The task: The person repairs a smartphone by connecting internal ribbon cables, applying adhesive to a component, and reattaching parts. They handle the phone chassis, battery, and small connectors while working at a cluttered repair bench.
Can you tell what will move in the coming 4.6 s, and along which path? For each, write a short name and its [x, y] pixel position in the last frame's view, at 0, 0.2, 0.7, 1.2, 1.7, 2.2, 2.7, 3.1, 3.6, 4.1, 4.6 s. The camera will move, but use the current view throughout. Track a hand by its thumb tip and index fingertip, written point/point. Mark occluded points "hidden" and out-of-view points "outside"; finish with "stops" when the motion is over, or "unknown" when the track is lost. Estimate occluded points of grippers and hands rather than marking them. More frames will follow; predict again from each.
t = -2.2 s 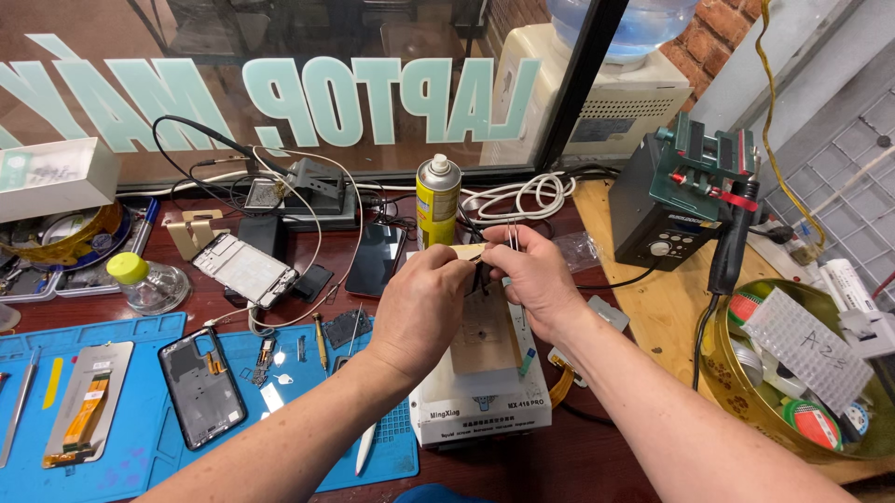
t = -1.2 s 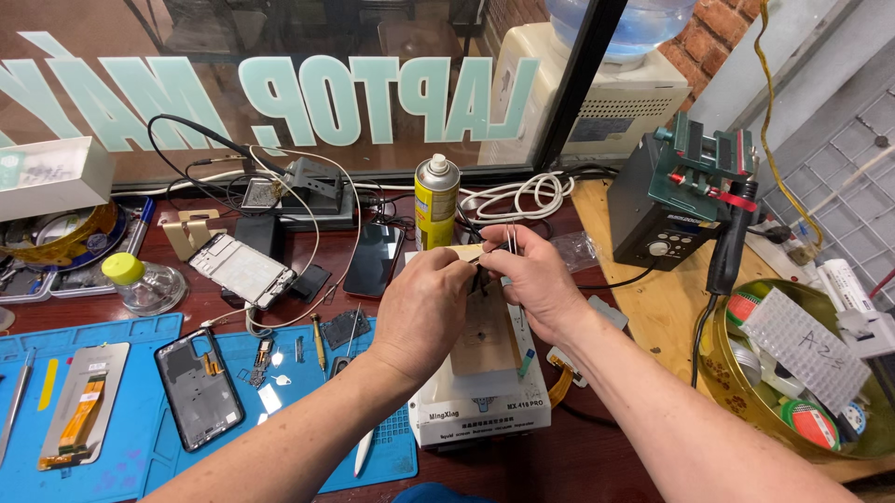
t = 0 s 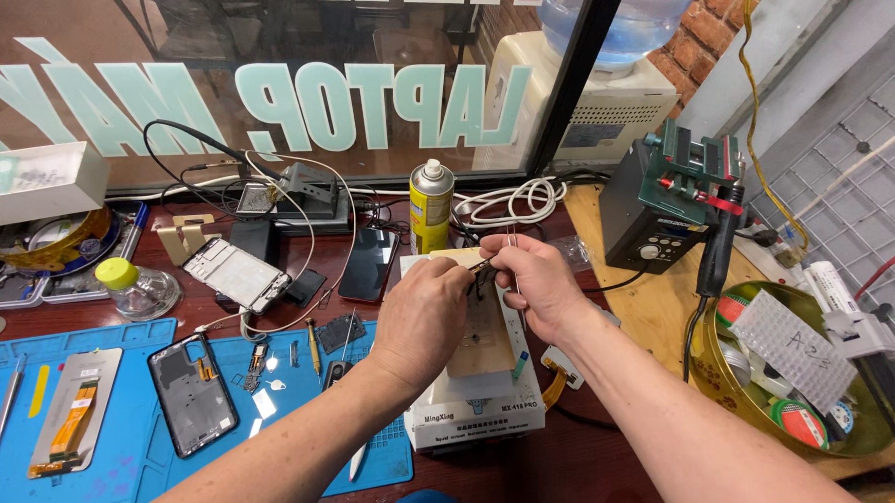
phone chassis with battery: [480, 279] [477, 279] [476, 280] [473, 280] [473, 279] [476, 281] [475, 285] [479, 279] [483, 281] [445, 277] [465, 292]
left hand: [458, 292]/[466, 287] [459, 290]/[467, 283] [459, 287]/[462, 287] [454, 290]/[454, 285] [452, 295]/[463, 277] [455, 293]/[463, 283] [455, 299]/[466, 281] [454, 301]/[463, 286] [457, 311]/[482, 265] [421, 266]/[421, 238] [439, 289]/[443, 275]
right hand: [497, 258]/[485, 246] [492, 261]/[483, 246] [483, 262]/[480, 245] [482, 263]/[479, 245] [482, 263]/[479, 245] [481, 264]/[478, 246] [479, 268]/[479, 251] [492, 263]/[484, 246] [492, 261]/[481, 248] [490, 250]/[487, 251] [486, 266]/[486, 265]

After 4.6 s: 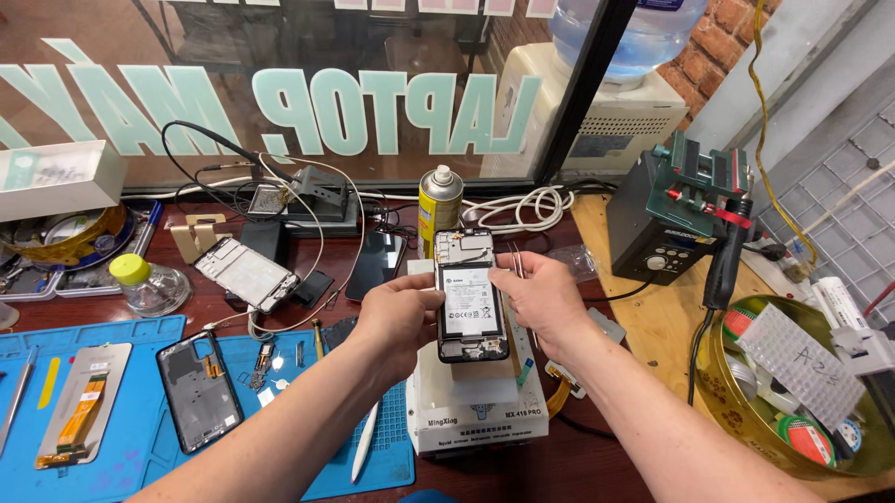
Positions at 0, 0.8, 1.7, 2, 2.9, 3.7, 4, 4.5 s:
phone chassis with battery: [468, 296] [445, 328] [442, 346] [440, 347] [443, 349] [443, 347] [442, 348] [472, 311]
metal tweezers: [519, 264] [472, 277] [447, 293] [445, 294] [446, 294] [451, 293] [450, 293] [514, 287]
left hand: [443, 293]/[447, 279] [427, 314]/[438, 282] [429, 327]/[442, 296] [428, 327]/[442, 297] [430, 330]/[445, 298] [431, 329]/[443, 297] [432, 327]/[444, 298] [448, 303]/[447, 293]
right hand: [490, 271]/[489, 270] [480, 282]/[478, 271] [459, 294]/[461, 292] [457, 293]/[461, 295] [463, 297]/[465, 295] [465, 297]/[467, 297] [465, 295]/[468, 294] [493, 289]/[492, 292]

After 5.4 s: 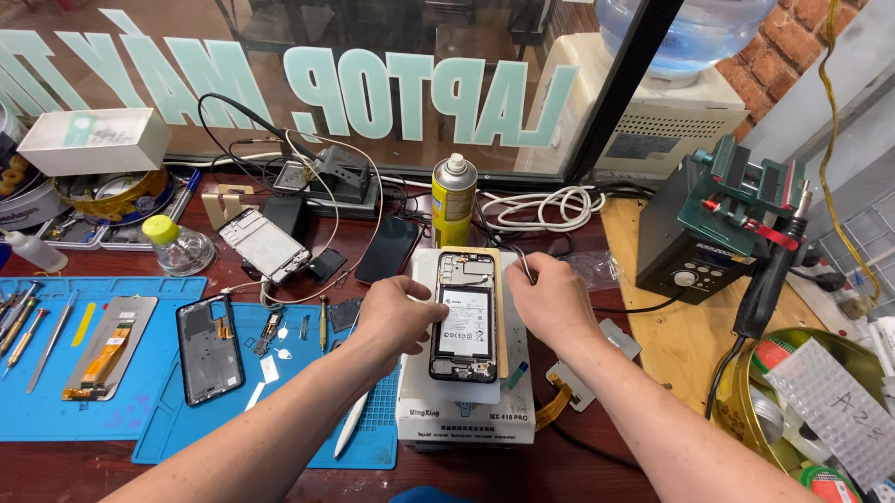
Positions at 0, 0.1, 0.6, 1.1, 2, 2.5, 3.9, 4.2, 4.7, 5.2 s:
metal tweezers: [526, 265] [519, 256] [493, 252] [486, 258] [351, 237] [214, 286] outside outside outside [94, 304]
yellow T-7000 glue tube: hidden hidden hidden hidden hidden hidden hidden hidden outside [96, 296]
small white glue cap: hidden hidden hidden hidden hidden hidden hidden hidden outside [61, 262]
left hand: [444, 310]/[425, 298] [444, 295]/[424, 287] [445, 255]/[445, 236] [457, 259]/[455, 246] [356, 261]/[352, 253] [182, 279]/[187, 294] outside outside outside [70, 272]/[87, 272]
right hand: [508, 266]/[514, 269] [508, 264]/[511, 257] [488, 262]/[491, 247] [489, 269]/[488, 255] [355, 246]/[352, 241] [195, 279]/[189, 284] outside outside outside [94, 286]/[98, 296]

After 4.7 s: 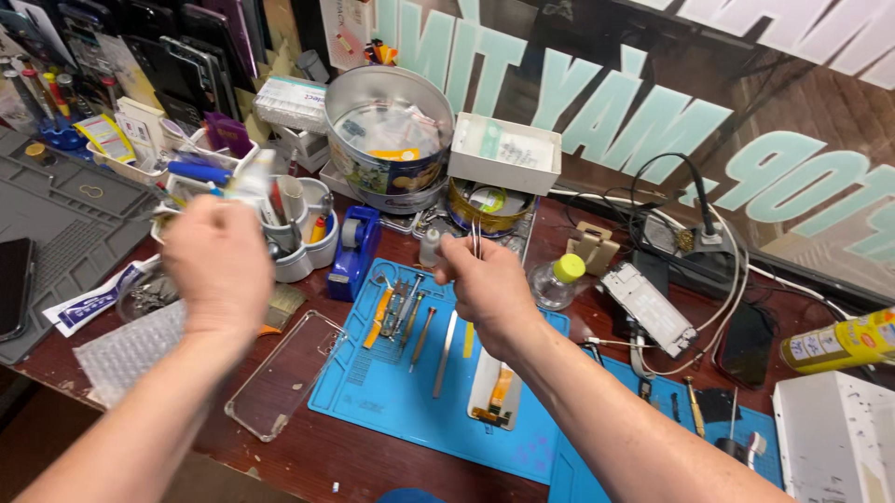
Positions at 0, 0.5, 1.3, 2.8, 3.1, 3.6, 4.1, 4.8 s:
metal tweezers: [477, 242] [587, 344] [713, 463] stops
yellow T-7000 glue tube: [249, 184] [678, 377] [756, 362] outside outside outside outside outside
small white glue cap: [263, 159] [653, 331] hidden outside hidden hidden hidden [757, 407]
left hand: [232, 207]/[239, 236] [664, 346]/[661, 344] [724, 351]/[720, 348] outside outside [850, 378]/[834, 372] outside/[885, 370] [762, 408]/[745, 404]
right hand: [444, 236]/[447, 256] [697, 372]/[668, 373] [760, 417]/[743, 395] outside outside outside outside outside

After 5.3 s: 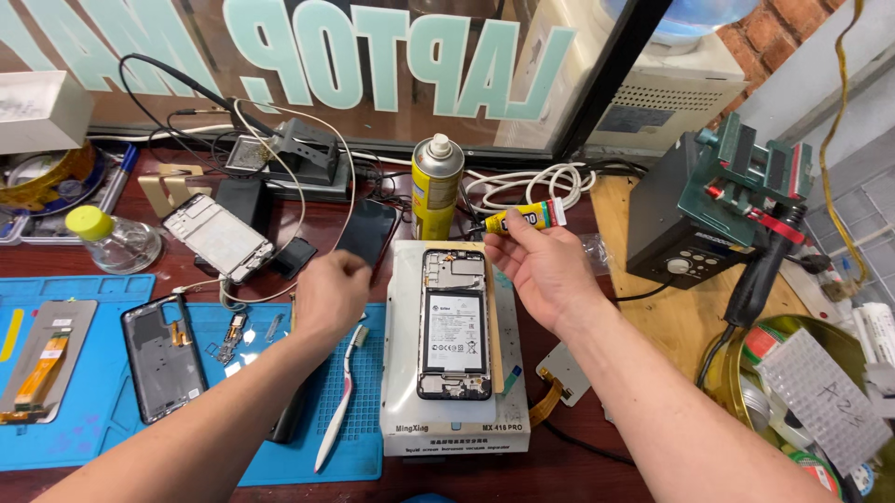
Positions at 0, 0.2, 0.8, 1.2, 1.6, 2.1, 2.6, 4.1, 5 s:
yellow T-7000 glue tube: [524, 217] [517, 222] [497, 218] [493, 219] [487, 222] [481, 224] [485, 225] [221, 289] [239, 252]
left hand: [365, 269]/[363, 266] [412, 241]/[412, 231] [449, 261]/[431, 247] [446, 259]/[432, 246] [444, 264]/[431, 246] [446, 265]/[433, 246] [444, 266]/[432, 247] [214, 246]/[238, 270] [235, 206]/[265, 225]
right hand: [516, 210]/[506, 222] [500, 215]/[492, 224] [478, 218]/[476, 231] [474, 220]/[475, 233] [468, 224]/[470, 239] [465, 226]/[468, 241] [467, 227]/[469, 241] [340, 310]/[349, 302] [317, 161]/[318, 152]

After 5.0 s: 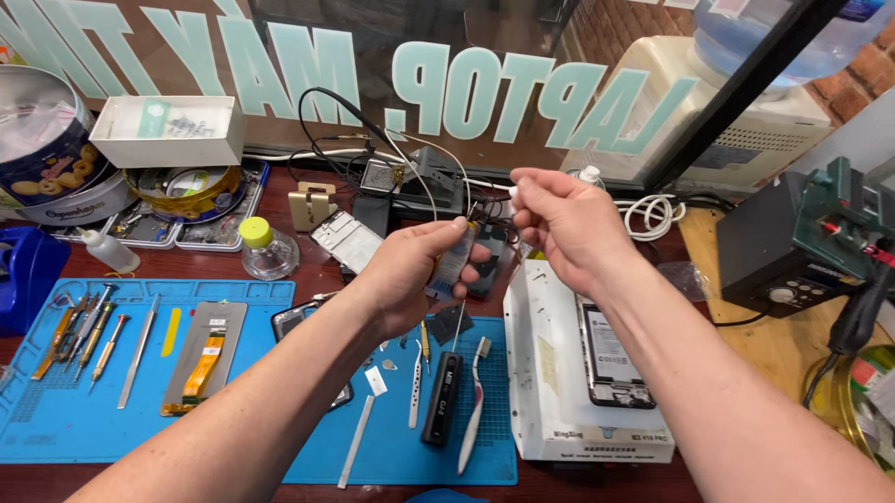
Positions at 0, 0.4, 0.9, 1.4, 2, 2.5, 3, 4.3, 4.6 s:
yellow T-7000 glue tube: [452, 261] [602, 301] [658, 337] [630, 315] [517, 288] [411, 258] [369, 240] [380, 254] [380, 254]
small white glue cap: [515, 197] [643, 214] [691, 249] [670, 254] [534, 276] [425, 239] [378, 226] [396, 225] [396, 225]
left hand: [456, 221]/[473, 239] [579, 245]/[593, 256] [619, 268]/[629, 273] [606, 261]/[605, 268] [510, 281]/[501, 275] [416, 265]/[411, 246] [379, 249]/[358, 232] [581, 275]/[569, 261] [580, 274]/[569, 259]
right hand: [522, 185]/[512, 177] [631, 184]/[630, 187] [665, 215]/[662, 216] [640, 218]/[642, 216] [521, 250]/[522, 260] [476, 251]/[484, 255] [602, 271]/[601, 272] stops

